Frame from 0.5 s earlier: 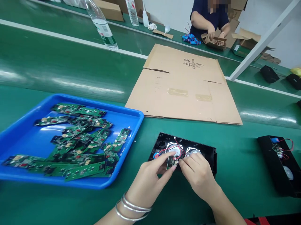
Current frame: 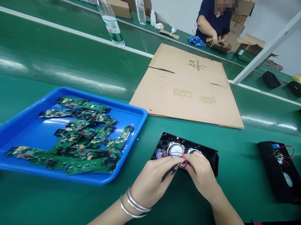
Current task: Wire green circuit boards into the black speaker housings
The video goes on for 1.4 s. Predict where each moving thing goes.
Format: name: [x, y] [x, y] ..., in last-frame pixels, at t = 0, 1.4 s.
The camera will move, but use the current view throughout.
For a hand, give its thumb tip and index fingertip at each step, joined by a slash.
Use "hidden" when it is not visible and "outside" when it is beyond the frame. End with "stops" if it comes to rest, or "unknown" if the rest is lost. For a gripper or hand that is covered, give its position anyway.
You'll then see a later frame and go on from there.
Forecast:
green circuit board: [176, 167] [175, 161]
left hand: [173, 167]/[186, 162] [177, 164]/[182, 153]
right hand: [184, 162]/[180, 160] [186, 162]/[182, 166]

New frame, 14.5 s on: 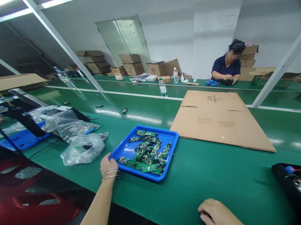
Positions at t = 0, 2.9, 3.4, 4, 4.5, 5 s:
green circuit board: [125, 111] [131, 110] [122, 110] [186, 164] [203, 177] [204, 171]
left hand: [115, 153]/[112, 151] [132, 113]/[130, 112] [127, 110]/[128, 113] [185, 166]/[187, 169] [202, 187]/[203, 177] [197, 172]/[197, 172]

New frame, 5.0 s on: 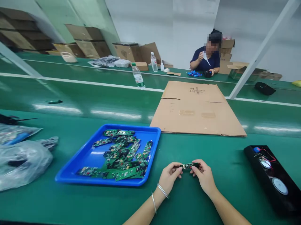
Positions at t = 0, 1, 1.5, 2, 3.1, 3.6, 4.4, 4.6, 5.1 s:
green circuit board: [189, 166] hidden hidden [200, 158] [198, 156] stops
green circuit board: [147, 150] [147, 150] [147, 150] [147, 150] [147, 150] [139, 165] [127, 153] [131, 147] [136, 146]
pile of green circuit boards: [118, 156] [118, 156] [118, 156] [118, 156] [104, 149] [103, 150] [91, 152] stops

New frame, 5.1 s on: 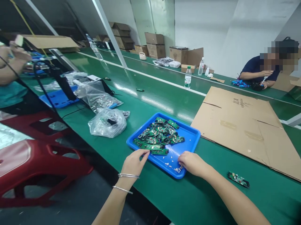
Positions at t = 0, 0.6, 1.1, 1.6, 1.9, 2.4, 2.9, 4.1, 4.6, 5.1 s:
green circuit board: [238, 179] [238, 179] [238, 179] [238, 179] [238, 179] [238, 179] [238, 179] [238, 179] [238, 179] [231, 182]
pile of green circuit boards: [157, 136] [157, 136] [157, 136] [159, 136] [157, 134] [161, 134] [161, 135] [170, 133] stops
black speaker housing: hidden hidden hidden [255, 109] [255, 109] [255, 109] [255, 109] [255, 109] [257, 112] [244, 126]
left hand: [149, 152]/[150, 153] [155, 150]/[158, 147] [136, 135]/[133, 135] [154, 152]/[154, 141] [160, 148]/[159, 148] [152, 139]/[149, 140] [158, 148]/[158, 145] [181, 166]/[179, 164] unknown
right hand: [179, 162]/[178, 165] [180, 154]/[177, 153] [185, 148]/[182, 148] [163, 154]/[163, 150] [165, 144]/[165, 144] [161, 155]/[157, 155] [173, 169]/[168, 169] [213, 135]/[214, 132] [239, 118]/[243, 116] [247, 129]/[249, 128]

